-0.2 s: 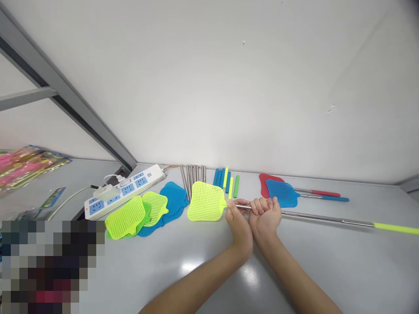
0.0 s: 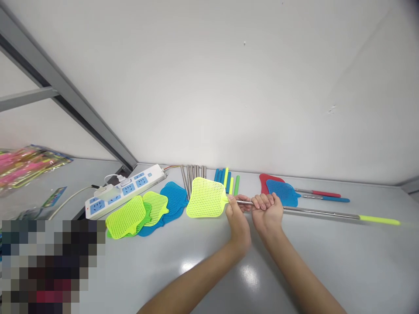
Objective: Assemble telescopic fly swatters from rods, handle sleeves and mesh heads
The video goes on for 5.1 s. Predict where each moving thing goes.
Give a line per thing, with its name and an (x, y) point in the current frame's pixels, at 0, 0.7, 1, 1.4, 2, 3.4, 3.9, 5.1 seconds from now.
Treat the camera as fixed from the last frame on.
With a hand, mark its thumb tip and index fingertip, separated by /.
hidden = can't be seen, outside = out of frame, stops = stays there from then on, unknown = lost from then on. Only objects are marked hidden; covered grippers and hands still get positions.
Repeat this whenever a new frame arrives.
neon yellow telescopic fly swatter: (288, 208) (273, 193) (275, 195) (272, 197) (270, 198) (275, 197) (274, 200) (266, 207)
left hand: (232, 195)/(247, 199) (211, 181)/(224, 181) (212, 181)/(225, 182) (211, 187)/(224, 191) (207, 187)/(222, 193) (254, 199)/(249, 206) (257, 203)/(254, 211) (257, 209)/(256, 221)
right hand: (273, 192)/(273, 205) (297, 187)/(303, 196) (301, 189)/(306, 200) (307, 189)/(305, 201) (303, 189)/(301, 204) (304, 183)/(306, 198) (313, 183)/(315, 200) (308, 185)/(304, 204)

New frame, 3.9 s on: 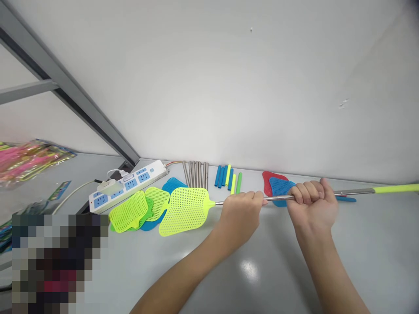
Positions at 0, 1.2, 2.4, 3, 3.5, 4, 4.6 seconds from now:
neon yellow telescopic fly swatter: (278, 198) (270, 206) (299, 195) (298, 193) (292, 191) (298, 193) (320, 206)
left hand: (261, 201)/(257, 209) (260, 207)/(259, 219) (265, 204)/(258, 217) (258, 201)/(253, 217) (259, 200)/(252, 215) (264, 207)/(261, 222) (287, 229)/(269, 234)
right hand: (321, 181)/(322, 199) (315, 184)/(310, 203) (341, 171)/(337, 190) (335, 174)/(318, 194) (316, 173)/(307, 193) (340, 171)/(332, 177) (395, 179)/(397, 191)

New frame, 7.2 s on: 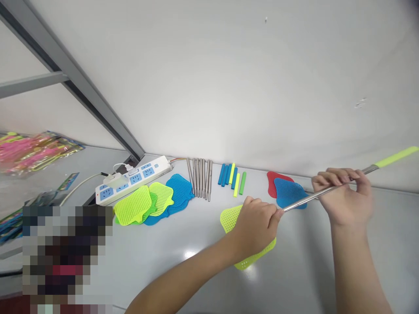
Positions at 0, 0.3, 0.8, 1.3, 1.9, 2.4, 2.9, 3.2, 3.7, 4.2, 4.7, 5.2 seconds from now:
neon yellow telescopic fly swatter: (314, 196) (307, 185) (336, 189) (334, 191) (336, 193) (337, 190) (331, 187) (324, 185) (315, 188) (316, 192) (308, 192) (300, 190)
left hand: (279, 211)/(271, 226) (272, 204)/(265, 217) (257, 181)/(246, 169) (262, 186)/(263, 175) (263, 187)/(263, 176) (266, 188)/(267, 178) (260, 183)/(264, 179) (257, 180)/(260, 174) (246, 184)/(250, 172) (252, 182)/(255, 176) (262, 188)/(267, 183) (256, 182)/(259, 176)
right hand: (357, 176)/(361, 178) (326, 171)/(327, 171) (378, 176)/(383, 194) (361, 185)/(360, 201) (359, 185)/(348, 202) (348, 179)/(341, 198) (341, 176)/(338, 194) (340, 174)/(340, 190) (374, 182)/(377, 193) (376, 187)/(377, 201) (351, 180)/(352, 195) (370, 183)/(374, 196)

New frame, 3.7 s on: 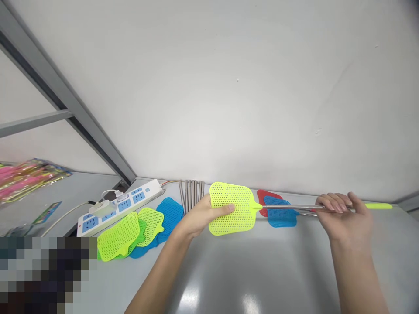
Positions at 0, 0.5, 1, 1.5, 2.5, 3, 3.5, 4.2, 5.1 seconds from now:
neon yellow telescopic fly swatter: (299, 207) (300, 210) (293, 210) (286, 209) (256, 204) (254, 204) (255, 204) (257, 204) (261, 206)
left hand: (235, 207)/(239, 194) (240, 205)/(244, 198) (250, 210)/(255, 204) (243, 204)/(247, 197) (226, 192)/(226, 188) (224, 193)/(224, 190) (226, 192)/(225, 189) (224, 194)/(225, 191) (232, 198)/(235, 196)
right hand: (348, 198)/(353, 208) (352, 202)/(356, 215) (329, 197)/(333, 211) (345, 199)/(352, 211) (315, 198)/(321, 213) (314, 198)/(319, 212) (316, 199)/(321, 213) (322, 200)/(323, 215) (311, 196)/(316, 212)

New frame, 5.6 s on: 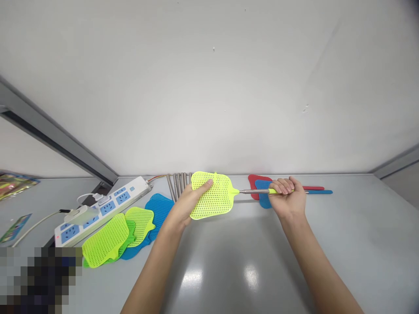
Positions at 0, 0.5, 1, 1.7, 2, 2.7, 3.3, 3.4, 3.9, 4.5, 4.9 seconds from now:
left hand: (213, 182)/(217, 182) (212, 180)/(216, 182) (214, 180)/(219, 182) (225, 186)/(223, 187) (227, 193)/(223, 190) (214, 183)/(216, 185) (201, 176)/(208, 176) (201, 177)/(208, 177) (194, 173)/(204, 174) (195, 176)/(199, 173) (199, 181)/(202, 178)
right hand: (290, 177)/(294, 191) (288, 178)/(292, 192) (287, 179)/(291, 192) (284, 183)/(290, 194) (283, 184)/(290, 194) (280, 179)/(290, 189) (265, 178)/(261, 179) (264, 178)/(260, 180) (260, 180)/(256, 181) (255, 181)/(252, 182) (254, 181)/(250, 182)

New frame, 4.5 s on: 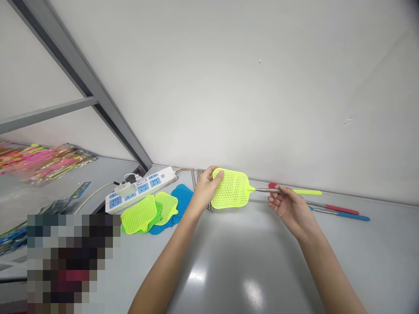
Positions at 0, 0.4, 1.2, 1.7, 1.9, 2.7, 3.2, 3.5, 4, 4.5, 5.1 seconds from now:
neon yellow telescopic fly swatter: (265, 190) (266, 191) (322, 210) (320, 212) (316, 211) (311, 207) (311, 216) (307, 216) stops
short steel rod: hidden hidden (212, 192) (217, 192) (217, 193) (216, 190) (235, 187) (249, 191) (261, 199) (239, 216) (236, 222)
left hand: (224, 172)/(226, 170) (225, 177)/(227, 175) (215, 184)/(212, 190) (219, 191)/(214, 193) (220, 192)/(215, 194) (219, 189)/(217, 198) (235, 191)/(233, 199) (242, 197)/(243, 204) (251, 206)/(252, 212) (228, 222)/(230, 227) (224, 226)/(226, 233)
right hand: (282, 187)/(278, 187) (280, 187)/(275, 187) (331, 209)/(330, 209) (323, 213)/(324, 214) (322, 214)/(323, 215) (326, 215)/(321, 214) (317, 213)/(310, 212) (297, 209)/(291, 211) (273, 215)/(266, 217) (292, 213)/(283, 210) (287, 213)/(281, 210)

